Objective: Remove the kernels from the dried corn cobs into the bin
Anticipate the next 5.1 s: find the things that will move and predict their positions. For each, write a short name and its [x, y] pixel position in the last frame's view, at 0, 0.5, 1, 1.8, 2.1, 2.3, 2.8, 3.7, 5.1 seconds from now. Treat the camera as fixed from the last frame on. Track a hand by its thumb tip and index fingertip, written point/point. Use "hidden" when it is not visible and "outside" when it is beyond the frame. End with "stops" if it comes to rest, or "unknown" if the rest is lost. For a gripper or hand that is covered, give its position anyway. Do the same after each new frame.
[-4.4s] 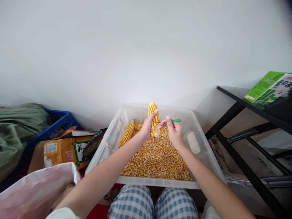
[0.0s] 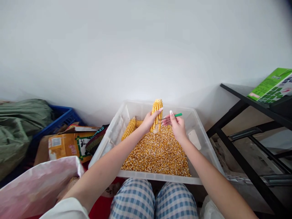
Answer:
green-handled pick tool: [173, 116] [173, 117] [175, 117] [175, 117] [174, 118] [172, 119] [176, 116] [172, 118] [164, 120]
right hand: [172, 114]/[166, 118] [172, 115]/[166, 118] [175, 114]/[168, 117] [175, 114]/[167, 117] [171, 117]/[165, 119] [170, 117]/[165, 120] [173, 115]/[168, 119] [170, 116]/[166, 121] [159, 122]/[161, 124]

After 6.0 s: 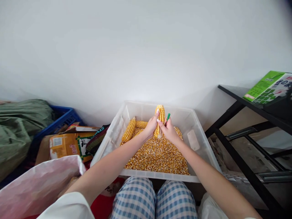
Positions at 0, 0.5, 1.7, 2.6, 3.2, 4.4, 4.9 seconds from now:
dried yellow corn cob: [159, 121] [158, 120] [156, 117] [155, 117] [155, 117] [156, 117] [157, 118]
green-handled pick tool: [167, 119] [166, 118] [171, 117] [171, 118] [170, 118] [172, 116] [176, 115]
left hand: [158, 112]/[165, 117] [156, 110]/[164, 116] [157, 109]/[160, 113] [157, 108]/[160, 113] [157, 108]/[159, 113] [160, 111]/[160, 114] [160, 110]/[163, 116]
right hand: [159, 122]/[164, 122] [161, 120]/[162, 121] [168, 115]/[163, 117] [167, 116]/[163, 118] [167, 117]/[163, 117] [170, 115]/[166, 119] [174, 112]/[169, 116]

